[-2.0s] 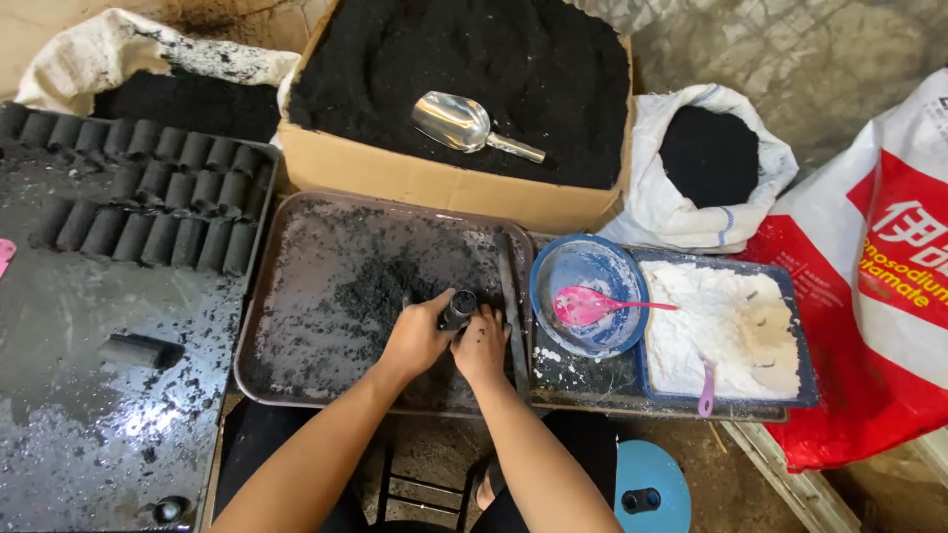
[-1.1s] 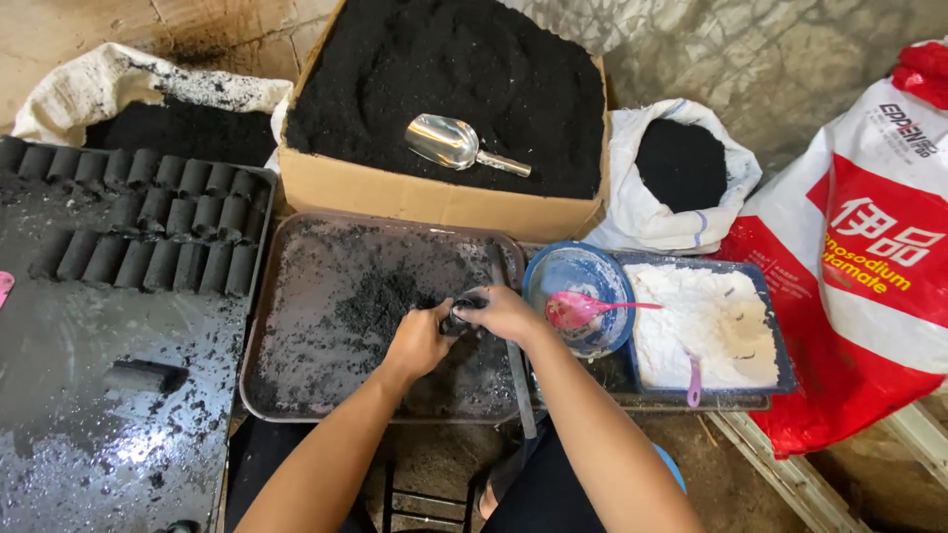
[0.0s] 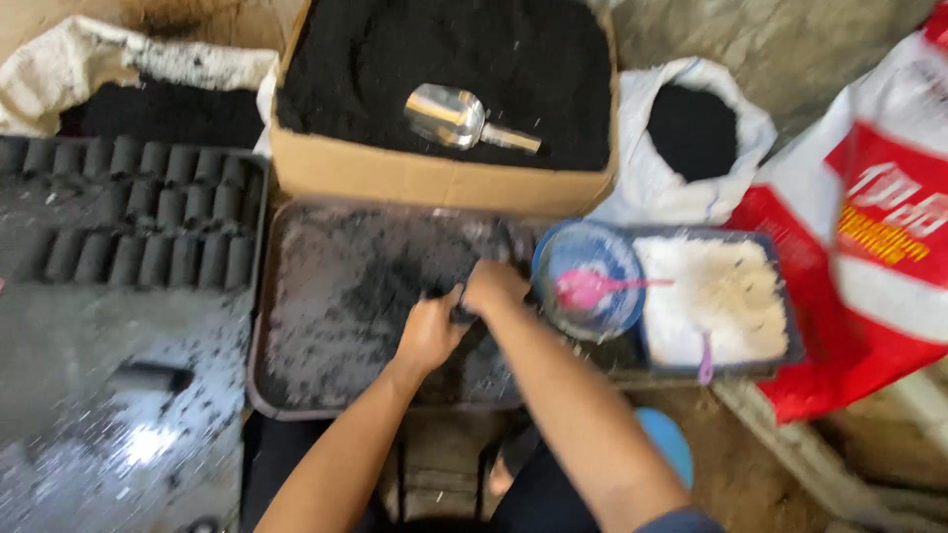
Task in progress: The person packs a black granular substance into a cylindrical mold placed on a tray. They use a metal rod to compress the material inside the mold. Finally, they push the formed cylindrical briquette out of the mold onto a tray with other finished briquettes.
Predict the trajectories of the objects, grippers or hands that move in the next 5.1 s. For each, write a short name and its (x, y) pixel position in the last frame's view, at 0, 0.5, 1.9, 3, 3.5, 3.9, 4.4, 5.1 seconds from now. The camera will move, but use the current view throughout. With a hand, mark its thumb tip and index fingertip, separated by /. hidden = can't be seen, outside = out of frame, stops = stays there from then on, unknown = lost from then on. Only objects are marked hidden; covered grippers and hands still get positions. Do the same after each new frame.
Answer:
left hand: (466, 323)/(464, 296) (462, 327)/(459, 296) (465, 324)/(461, 283) (465, 328)/(462, 287) (469, 328)/(459, 296) (468, 327)/(460, 299) (468, 329)/(460, 297) (407, 334)/(368, 270)
right hand: (478, 305)/(482, 297) (481, 300)/(487, 301) (482, 295)/(479, 301) (474, 298)/(478, 294) (482, 294)/(482, 302) (487, 295)/(482, 305) (470, 314)/(475, 283) (458, 315)/(475, 287)

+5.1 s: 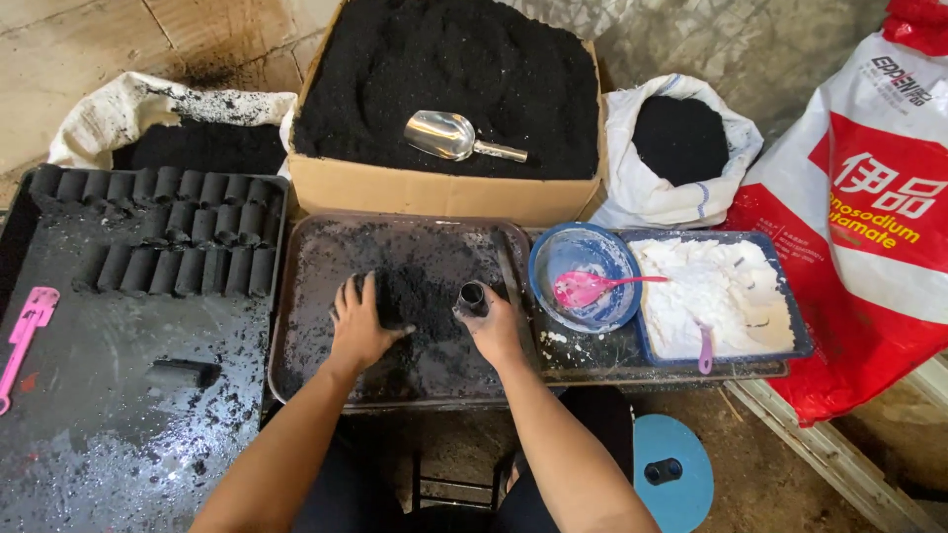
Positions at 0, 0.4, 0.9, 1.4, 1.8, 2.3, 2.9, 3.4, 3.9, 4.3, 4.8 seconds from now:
pile of black granular mixture: (406, 302) (413, 306) (408, 309) (408, 313) (410, 316) (425, 316) (423, 331) stops
left hand: (408, 330)/(371, 273) (426, 342)/(415, 296) (398, 330)/(405, 307) (383, 362)/(401, 324) (388, 340)/(404, 312) (438, 290)/(455, 274) (466, 280)/(486, 268) (465, 284)/(479, 278) (460, 284)/(485, 277) (462, 285)/(495, 278) (442, 313)/(453, 288)

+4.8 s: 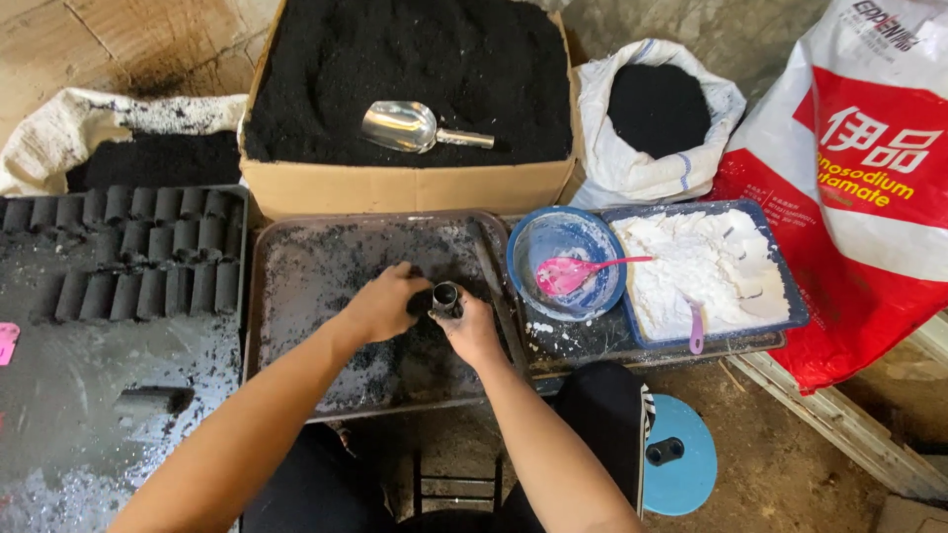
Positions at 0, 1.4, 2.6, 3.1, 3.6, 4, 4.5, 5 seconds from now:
pile of black granular mixture: (400, 338) (388, 318) (385, 348) (386, 348) (388, 351) (385, 308) (384, 315) (381, 333)
left hand: (416, 316)/(427, 289) (368, 353)/(382, 334) (430, 288)/(456, 277) (432, 288)/(461, 275) (410, 303)/(444, 281) (414, 344)/(423, 319) (373, 365)/(391, 331) (371, 309)/(379, 300)

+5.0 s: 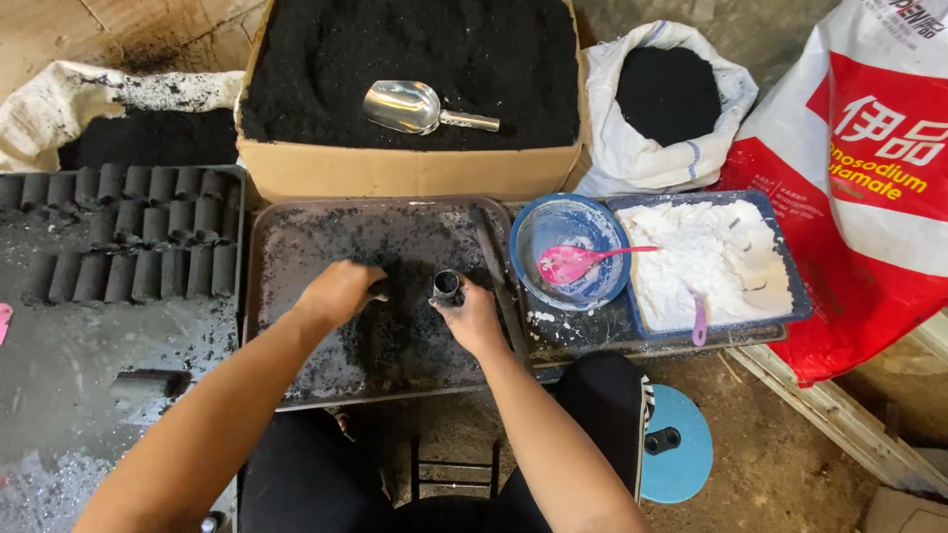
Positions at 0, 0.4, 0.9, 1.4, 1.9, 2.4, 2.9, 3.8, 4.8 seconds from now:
left hand: (371, 294)/(379, 285) (393, 325)/(394, 290) (373, 340)/(355, 314) (390, 335)/(399, 310) (380, 294)/(397, 283) (429, 271)/(456, 267) (429, 271)/(454, 268) (438, 281)/(464, 259) (383, 326)/(406, 299)

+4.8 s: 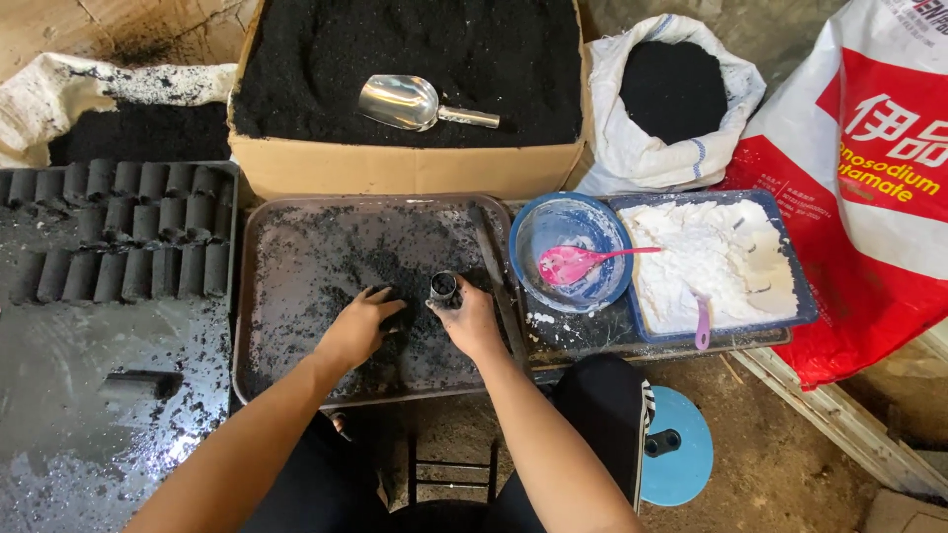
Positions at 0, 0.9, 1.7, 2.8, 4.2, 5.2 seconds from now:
pile of black granular mixture: (388, 315) (381, 341) (381, 339) (348, 304) stops
left hand: (379, 329)/(403, 302) (411, 283)/(442, 267) (428, 274)/(458, 265) (428, 309)/(440, 265) (441, 329)/(450, 267) (437, 307)/(436, 275)

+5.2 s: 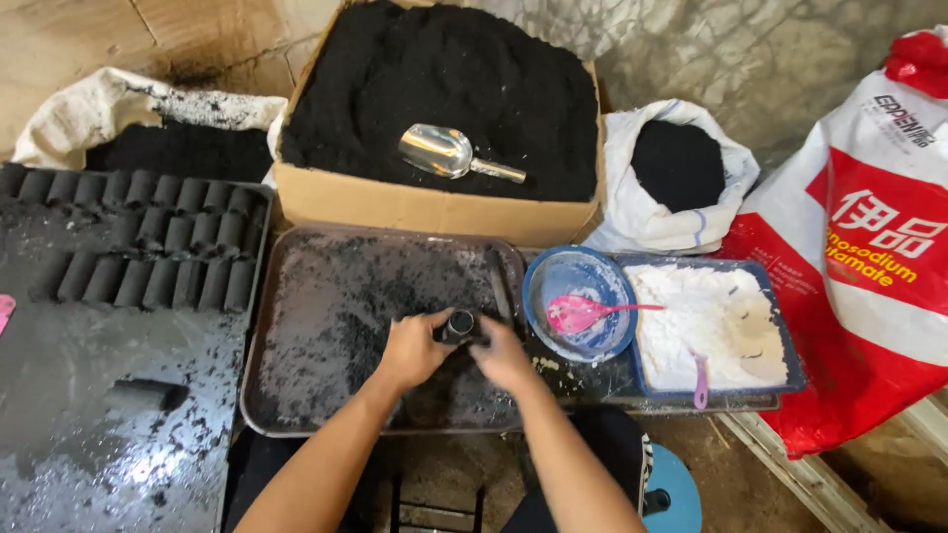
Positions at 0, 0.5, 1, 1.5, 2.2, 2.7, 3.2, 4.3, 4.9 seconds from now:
metal rod: (502, 306) (516, 361) (515, 363) (500, 290) (494, 277) (494, 277) (494, 277) (506, 317) (486, 398)
right hand: (461, 347)/(471, 318) (453, 319)/(474, 305) (455, 320)/(479, 304) (458, 326)/(484, 307) (458, 321)/(475, 317) (457, 325)/(470, 337) (447, 330)/(469, 318) (514, 385)/(511, 358) (500, 438)/(472, 419)

